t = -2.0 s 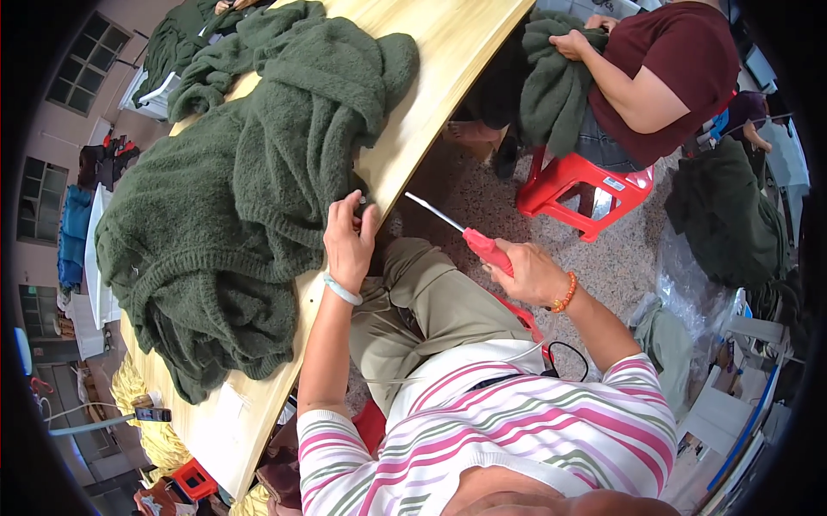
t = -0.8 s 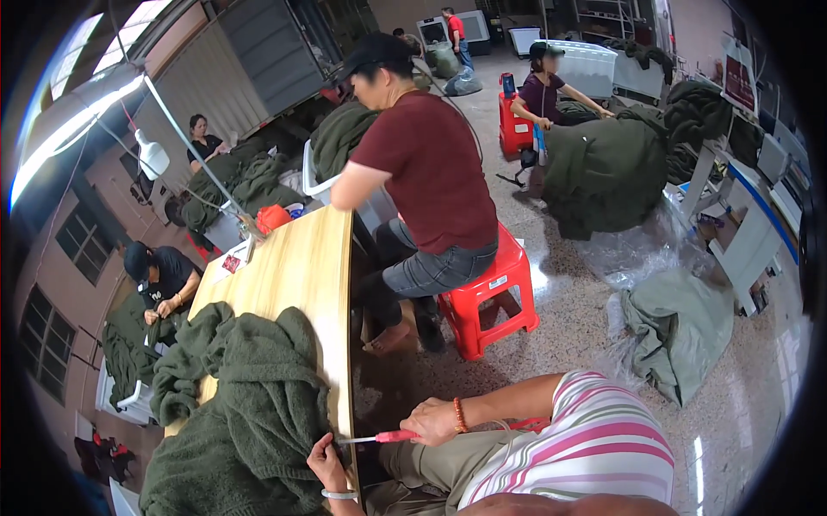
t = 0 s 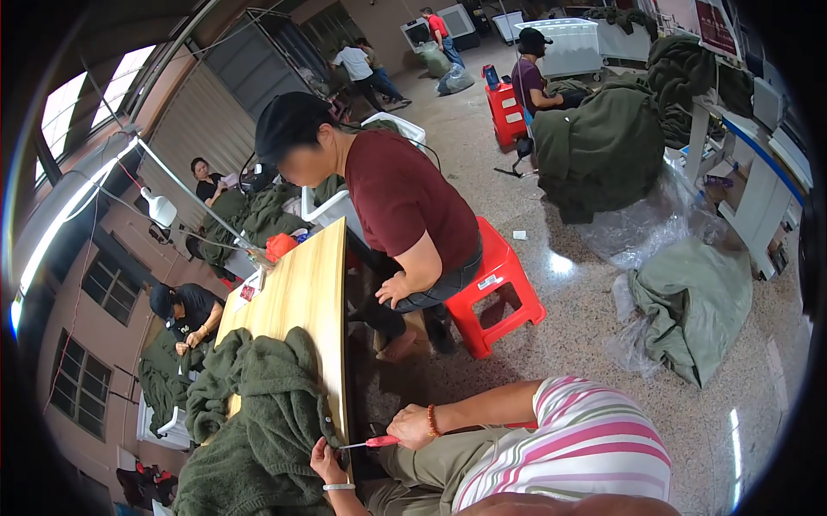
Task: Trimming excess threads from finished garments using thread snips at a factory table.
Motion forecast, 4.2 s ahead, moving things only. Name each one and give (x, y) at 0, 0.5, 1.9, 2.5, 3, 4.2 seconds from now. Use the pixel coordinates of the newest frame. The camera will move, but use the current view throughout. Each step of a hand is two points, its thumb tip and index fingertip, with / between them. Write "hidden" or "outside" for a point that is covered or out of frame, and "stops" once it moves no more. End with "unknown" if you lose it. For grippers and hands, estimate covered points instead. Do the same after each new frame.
red air blow gun: (381, 441) (395, 436) (438, 304) (479, 253) (476, 252) (467, 248)
left hand: (327, 444)/(323, 437) (335, 444)/(333, 439) (437, 473)/(419, 461) (420, 471)/(397, 469) stops
right hand: (402, 443)/(405, 436) (414, 438)/(416, 431) (428, 315)/(417, 310) (468, 259)/(455, 257) (465, 256)/(454, 256) (454, 258)/(444, 257)

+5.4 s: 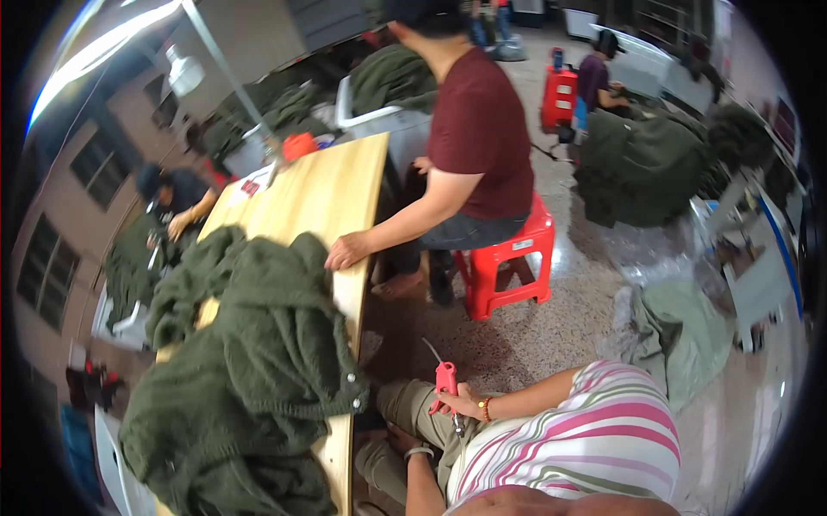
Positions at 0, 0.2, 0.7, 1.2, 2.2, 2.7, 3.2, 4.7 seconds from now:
red air blow gun: (447, 382) (455, 377) (485, 298) (582, 173) (478, 366) (481, 356) (472, 346) (377, 368)
dark green knit cardigan: (194, 413) (194, 413) (194, 413) (194, 413) (194, 413) (194, 413) (194, 413) (218, 421)
left hand: (389, 420)/(390, 423) (396, 418)/(400, 422) (394, 417)/(395, 422) (378, 418)/(377, 423) (424, 420)/(415, 422) (425, 408)/(420, 411) (360, 439)/(346, 430) (266, 482)/(269, 471)
right hand: (438, 392)/(437, 400) (444, 390)/(443, 392) (474, 307)/(467, 304) (574, 175)/(568, 174) (465, 381)/(459, 381) (469, 369)/(464, 368) (456, 360)/(448, 355) (391, 384)/(383, 377)

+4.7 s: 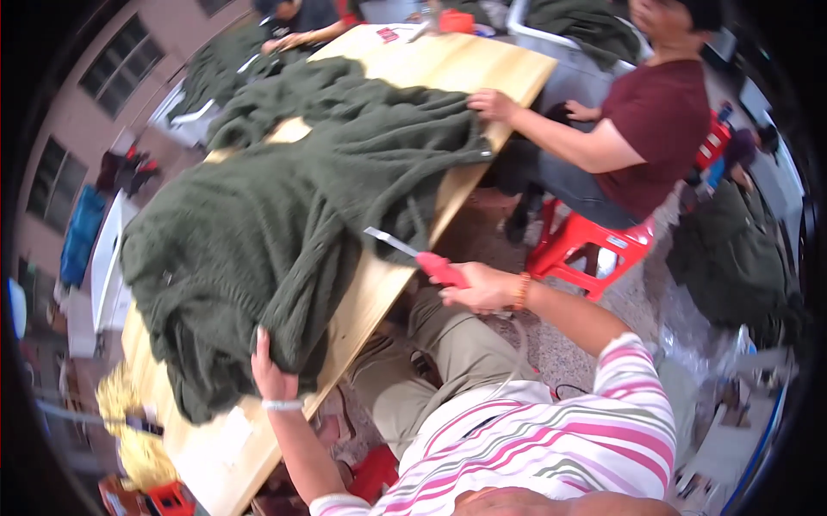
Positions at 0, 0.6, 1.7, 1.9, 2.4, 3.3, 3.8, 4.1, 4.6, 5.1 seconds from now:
red air blow gun: (439, 270) (483, 250) (440, 319) (440, 316) (465, 280) (449, 317) (486, 272) (460, 270) (477, 256) (491, 269)
dark green knit cardigan: (239, 245) (257, 237) (260, 237) (255, 235) (258, 234) (254, 231) (228, 241) (235, 237) (244, 223) (256, 208)
left hand: (259, 333)/(268, 321) (350, 326)/(331, 308) (338, 260)/(344, 253) (343, 263)/(347, 257) (386, 233)/(372, 223) (357, 235)/(360, 236) (220, 293)/(219, 286) (157, 317)/(164, 316) (120, 275)/(126, 285) (331, 197)/(333, 187)
right hand: (445, 294)/(437, 282) (480, 271)/(475, 260) (454, 334)/(459, 327) (453, 330)/(459, 324) (469, 298)/(471, 292) (463, 330)/(467, 323) (482, 292)/(476, 286) (459, 290)/(453, 284) (468, 281)/(463, 275) (486, 285)/(481, 278)

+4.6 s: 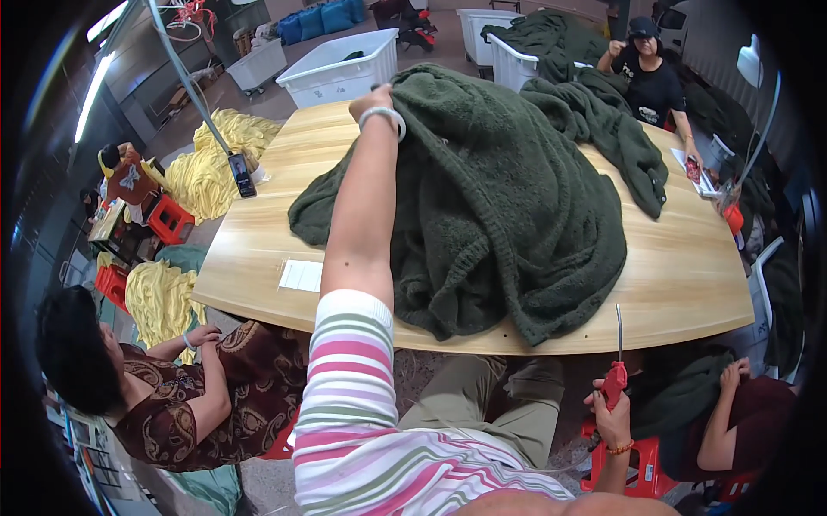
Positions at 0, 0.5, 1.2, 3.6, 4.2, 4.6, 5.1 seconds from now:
red air blow gun: (614, 383) (610, 399) (593, 391) (585, 391) (559, 396) (566, 402) (564, 407)
dark green knit cardigan: (510, 181) (546, 190) (571, 211) (562, 239) (557, 239) (561, 244) (555, 247)
left hand: (373, 87)/(365, 97) (596, 249)/(602, 245) (565, 254)/(574, 236) (548, 317)/(559, 304) (547, 295)/(546, 296) (550, 308)/(552, 302) (522, 327)/(530, 313)
right hand: (593, 391)/(593, 384) (598, 405)/(599, 398) (583, 404)/(584, 391) (577, 402)/(580, 397) (557, 410)/(562, 406) (561, 416)/(568, 412) (560, 421)/(566, 413)

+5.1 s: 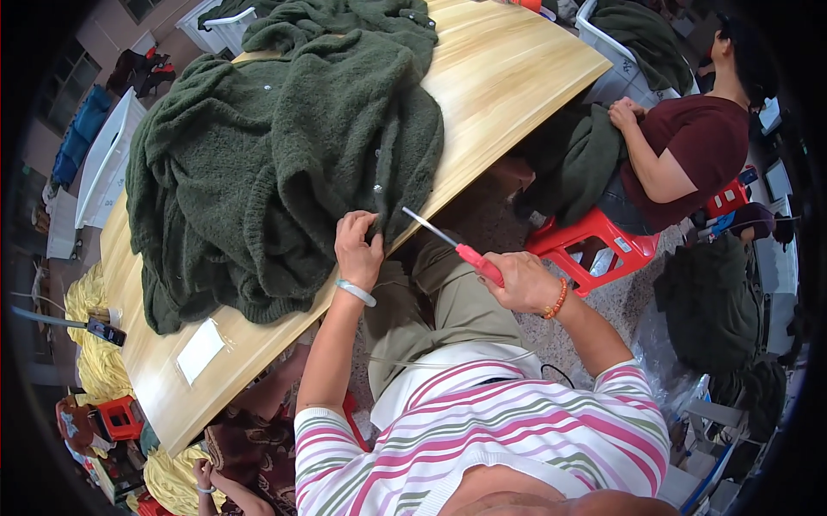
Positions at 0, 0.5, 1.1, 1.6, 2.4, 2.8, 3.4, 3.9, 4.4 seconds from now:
red air blow gun: (478, 263) (470, 278) (496, 260) (522, 244) (498, 233) (480, 237) (468, 231) (490, 229) (458, 243)
dark green knit cardigan: (351, 135) (355, 134) (357, 125) (352, 128) (167, 378) (174, 368) (189, 386) stops
dark green knit cardigan: (213, 174) (213, 174) (213, 174) (213, 174) (213, 174) (213, 174) (239, 160) (262, 172) (245, 181)
left hand: (376, 226)/(371, 209) (380, 239)/(383, 226) (416, 232)/(394, 186) (390, 229)/(380, 196) unknown
right hand: (486, 278)/(487, 267) (484, 296)/(486, 289) (502, 277)/(500, 263) (518, 261)/(513, 254) (496, 250)/(490, 241) (482, 255)/(477, 246) (469, 251)/(465, 240) (487, 248)/(485, 240) (461, 260)/(462, 246)

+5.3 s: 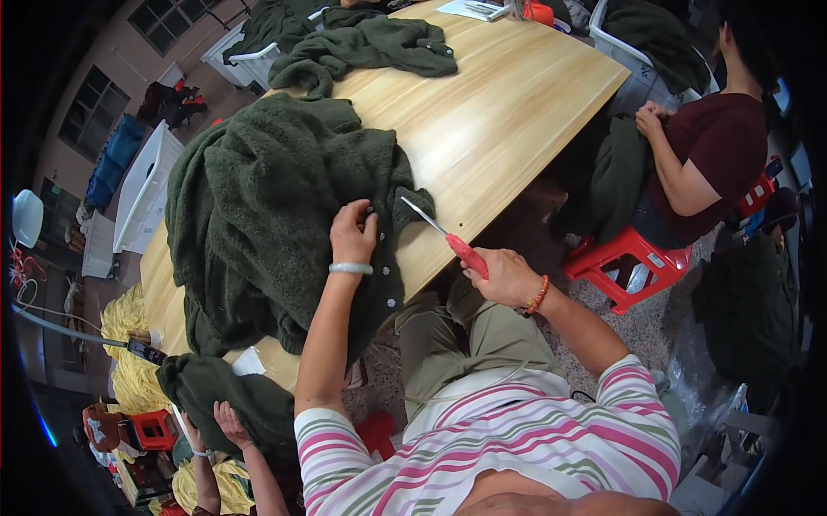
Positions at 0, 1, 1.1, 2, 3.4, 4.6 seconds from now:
red air blow gun: (467, 255) (472, 277) (476, 276) (475, 312) (525, 270) (506, 221)
dark green knit cardigan: (284, 213) (300, 209) (304, 209) (300, 223) (317, 219) (434, 147)
left hand: (373, 214)/(366, 203) (388, 246)/(385, 234) (389, 251)/(386, 237) (384, 260)/(387, 254) (266, 93)/(261, 86) (392, 103)/(384, 86)
right hand: (468, 272)/(472, 265) (476, 295)/(481, 288) (481, 295)/(485, 287) (492, 321)/(495, 316) (526, 288)/(520, 280) (509, 241)/(511, 244)

